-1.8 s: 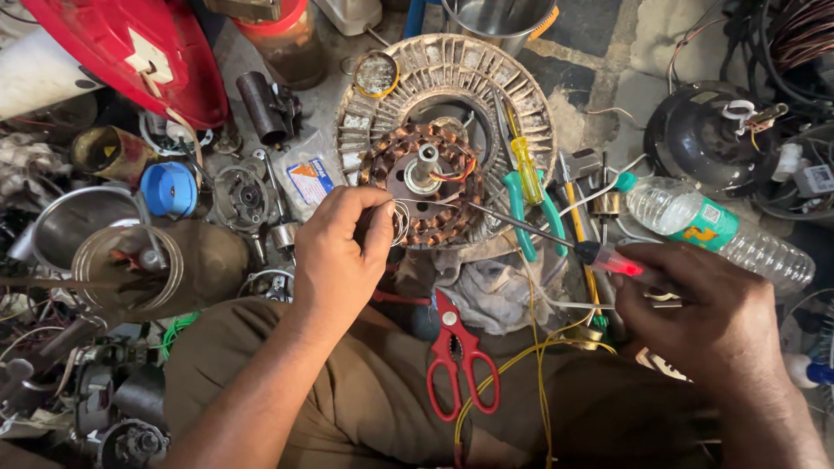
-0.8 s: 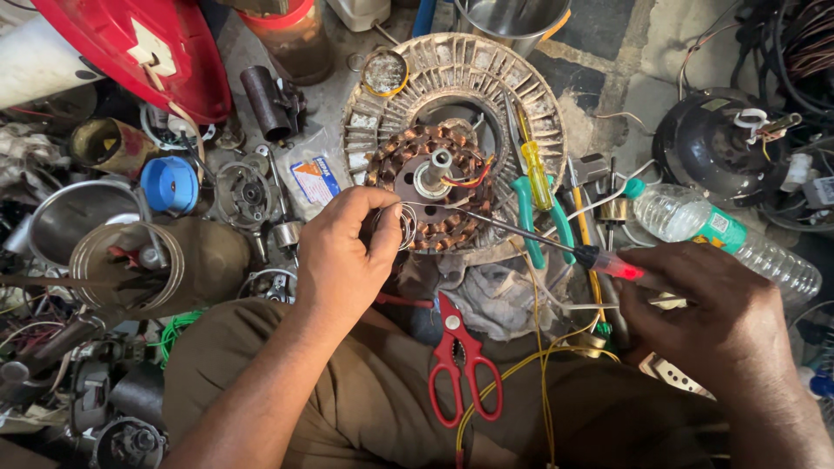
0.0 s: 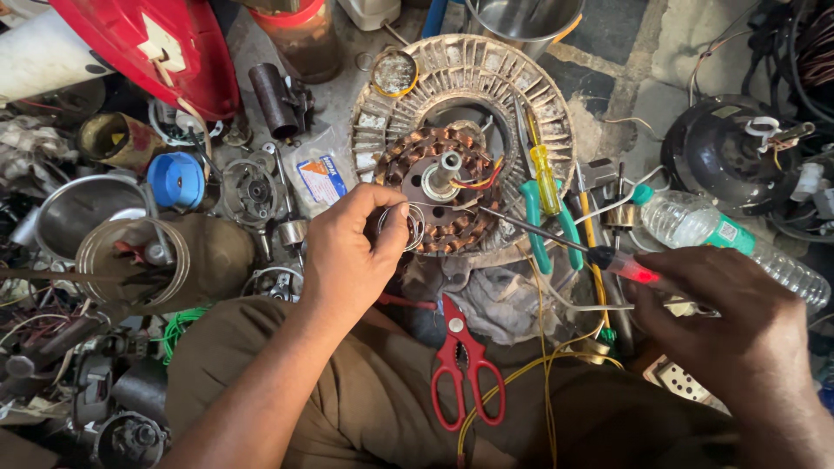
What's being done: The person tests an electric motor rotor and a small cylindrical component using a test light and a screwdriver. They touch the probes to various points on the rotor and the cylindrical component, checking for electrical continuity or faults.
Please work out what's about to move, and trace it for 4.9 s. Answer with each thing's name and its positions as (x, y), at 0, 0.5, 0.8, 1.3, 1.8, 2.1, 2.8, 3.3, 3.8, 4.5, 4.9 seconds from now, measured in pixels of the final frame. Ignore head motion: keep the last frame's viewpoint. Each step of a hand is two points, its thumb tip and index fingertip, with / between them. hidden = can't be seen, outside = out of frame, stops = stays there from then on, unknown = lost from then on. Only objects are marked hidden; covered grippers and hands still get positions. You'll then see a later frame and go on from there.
soldering iron with red indicator light: (610, 261) (610, 258) (609, 256) (610, 256) (611, 254) (615, 256) (640, 259) (629, 267) (610, 267) stops
coil of solder wire: (405, 227) (405, 225) (407, 230) (409, 237) (401, 229) (393, 230) (399, 247) (410, 246) (402, 239) stops
left hand: (404, 207)/(398, 204) (406, 206)/(400, 198) (408, 210)/(403, 205) (405, 216)/(402, 219) (397, 206)/(392, 206) (389, 207)/(386, 209) (390, 229)/(401, 213) (424, 227)/(416, 217) stops
right hand: (647, 288)/(651, 255) (648, 284)/(651, 253) (647, 283)/(649, 251) (647, 283)/(647, 250) (652, 283)/(653, 252) (655, 286)/(654, 251) (663, 287)/(683, 256) (655, 289)/(668, 264) (648, 293)/(655, 266) (643, 295)/(652, 266) (642, 291)/(650, 261)

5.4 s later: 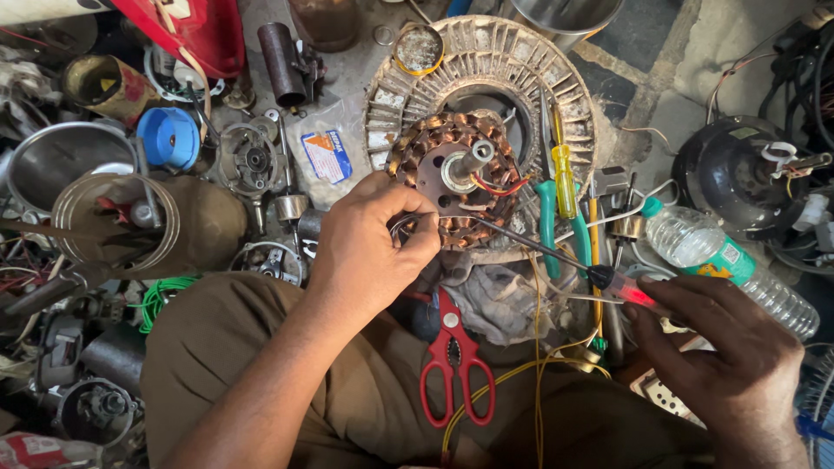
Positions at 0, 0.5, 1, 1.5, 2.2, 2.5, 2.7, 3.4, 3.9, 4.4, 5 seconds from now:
soldering iron with red indicator light: (610, 281) (616, 281) (610, 281) (619, 281) (635, 272) (637, 272) (632, 272) (532, 254) (358, 182) (336, 138) (357, 151)
coil of solder wire: (405, 232) (403, 232) (402, 233) (404, 272) hidden hidden hidden hidden hidden hidden hidden
copper-wound motor rotor: (453, 179) (453, 179) (453, 179) (453, 179) (454, 175) (454, 175) (454, 178) (466, 207) stops
left hand: (431, 221)/(427, 211) (430, 220)/(426, 210) (431, 220)/(425, 211) (427, 273)/(423, 262) (462, 228)/(473, 207) (462, 226)/(472, 208) (450, 224)/(458, 212) (379, 182)/(380, 175) (362, 176)/(363, 167) (362, 186)/(364, 176) (379, 193)/(369, 191)
right hand: (641, 308)/(653, 279) (646, 308)/(664, 282) (640, 310)/(654, 283) (648, 310)/(666, 282) (659, 297)/(679, 271) (662, 297)/(684, 277) (653, 295)/(672, 272) (519, 320)/(556, 288) (370, 308)/(399, 261) outside outside

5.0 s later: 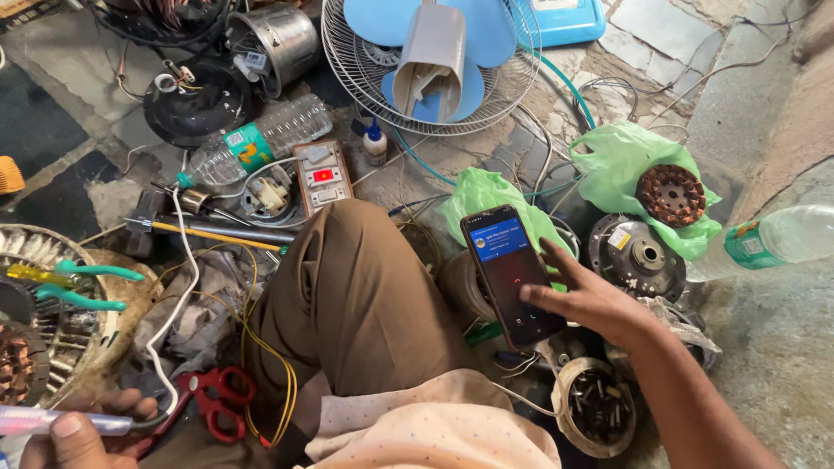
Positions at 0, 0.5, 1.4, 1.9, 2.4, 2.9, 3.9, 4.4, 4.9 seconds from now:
soldering iron with red indicator light: (13, 422) (17, 424) (27, 423) (26, 425) (30, 424) (31, 429) (31, 438) (14, 431) (223, 356)
black smartphone: (513, 275) (515, 275) (515, 276) (514, 276) (514, 277) (513, 278) (518, 278) (440, 257) (426, 224)
left hand: (69, 407)/(92, 407) (66, 407)/(84, 404) (69, 413)/(87, 407) (69, 409)/(90, 411) (65, 411)/(75, 401) (57, 411)/(65, 407) (66, 427)/(77, 418) (116, 426)/(123, 407) (257, 363)/(258, 351)
right hand: (525, 299)/(542, 242) (547, 297)/(546, 240) (532, 304)/(540, 247) (550, 311)/(534, 249) (555, 298)/(535, 251) (542, 292)/(528, 248) (508, 189)/(504, 208) (406, 169)/(416, 184) (382, 150)/(378, 146)

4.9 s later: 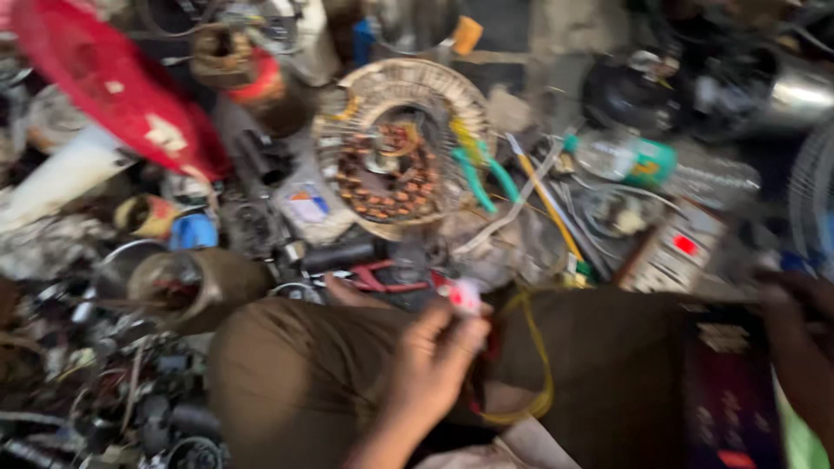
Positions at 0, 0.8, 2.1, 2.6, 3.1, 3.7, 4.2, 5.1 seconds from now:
soldering iron with red indicator light: (461, 292) (591, 289) (568, 297) (562, 303) (555, 301) (450, 280) (335, 196) (332, 196)
black smartphone: (730, 388) (740, 345) stops
yellow-handled screwdriver: (463, 134) (463, 134) (463, 134) (463, 134) (463, 134) (463, 134) (480, 135) (477, 218)
left hand: (478, 326)/(482, 315) (403, 217)/(399, 209) (425, 210)/(418, 200) (439, 234)/(430, 205) (435, 235)/(416, 209) (467, 300)/(475, 290) (372, 202)/(361, 209) (369, 204)/(361, 208)
right hand: (767, 283)/(755, 271) (572, 318)/(569, 295) (548, 322)/(547, 306) (543, 328)/(545, 308) (546, 330)/(547, 306) (466, 322)/(472, 292) (490, 147)/(501, 128) (504, 228)/(512, 216)

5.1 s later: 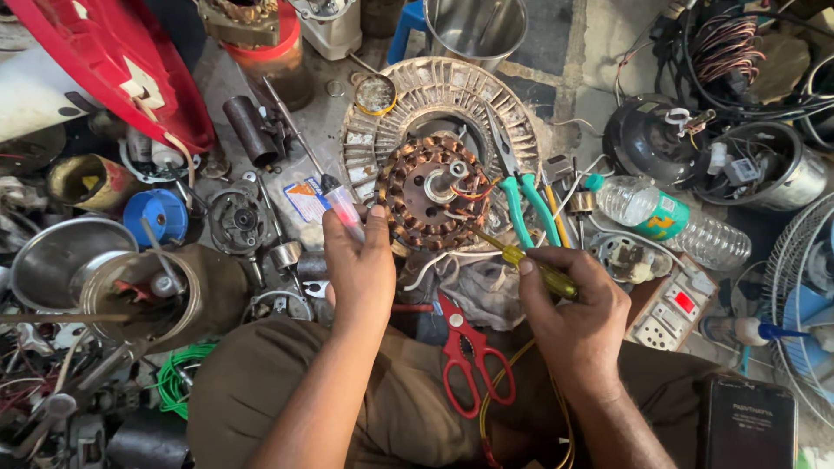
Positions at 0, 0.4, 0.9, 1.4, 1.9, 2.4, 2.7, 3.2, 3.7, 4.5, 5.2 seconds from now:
soldering iron with red indicator light: (335, 193) (336, 193) (335, 193) (335, 193) (336, 189) (341, 189) (341, 188) (346, 184) (353, 186) (352, 185) (347, 189)
yellow-handled screwdriver: (521, 261) (518, 262) (580, 287) (473, 293) (509, 259) (529, 236) (524, 234) (488, 244) (487, 219) (535, 244) (465, 283)
left hand: (377, 209)/(364, 211) (378, 210)/(368, 215) (378, 209)/(368, 213) (379, 212)/(370, 218) (378, 208)/(374, 207) (406, 211)/(349, 199) (405, 211)/(356, 204) stops
right hand: (528, 265)/(537, 254) (526, 264)/(533, 255) (547, 259)/(542, 264) (454, 282)/(462, 235) (484, 248)/(484, 238) (561, 216)/(523, 223) (555, 211)/(516, 221) (465, 237)/(474, 221) (461, 225)/(471, 224) (503, 236)/(505, 233) (462, 283)/(460, 233)

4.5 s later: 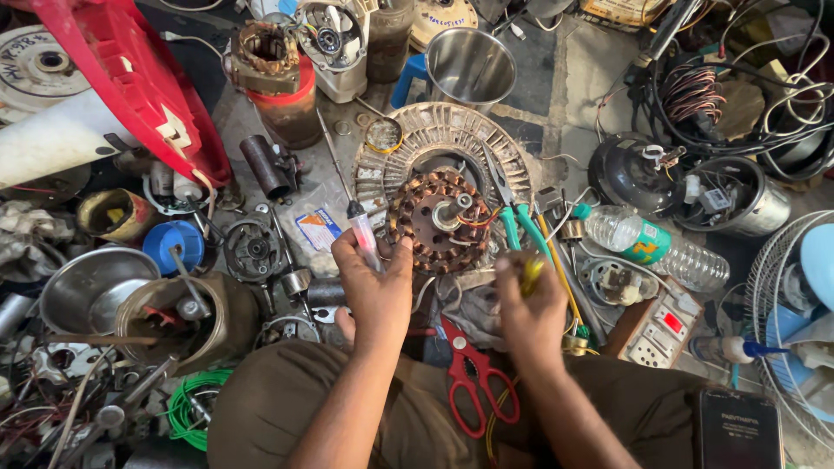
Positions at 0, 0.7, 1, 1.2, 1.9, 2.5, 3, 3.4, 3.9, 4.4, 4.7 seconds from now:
soldering iron with red indicator light: (357, 216) (353, 220) (353, 220) (353, 219) (470, 332) (562, 311) (551, 323) (569, 328) (557, 338) (545, 343) (540, 339)
yellow-handled screwdriver: (530, 268) (465, 308) (466, 310) (465, 311) (535, 369) (583, 350) (584, 365) (609, 373) (601, 381) (589, 382) (570, 373)
left hand: (406, 245)/(369, 235) (402, 244)/(366, 234) (401, 244)/(365, 234) (402, 245)/(366, 235) (475, 357)/(459, 333) (437, 264)/(439, 242) (441, 260)/(452, 242) (451, 256)/(452, 242) (451, 257)/(451, 244) (439, 255)/(448, 244) (436, 274)/(431, 264)
right hand: (500, 262)/(501, 260) (463, 308)/(460, 260) (462, 311)/(460, 259) (463, 314)/(461, 259) (507, 357)/(494, 331) (567, 336)/(552, 334) (555, 350)/(549, 341) (574, 366)/(589, 340) (564, 376)/(577, 344) (551, 382)/(562, 354) (544, 370)/(540, 355)

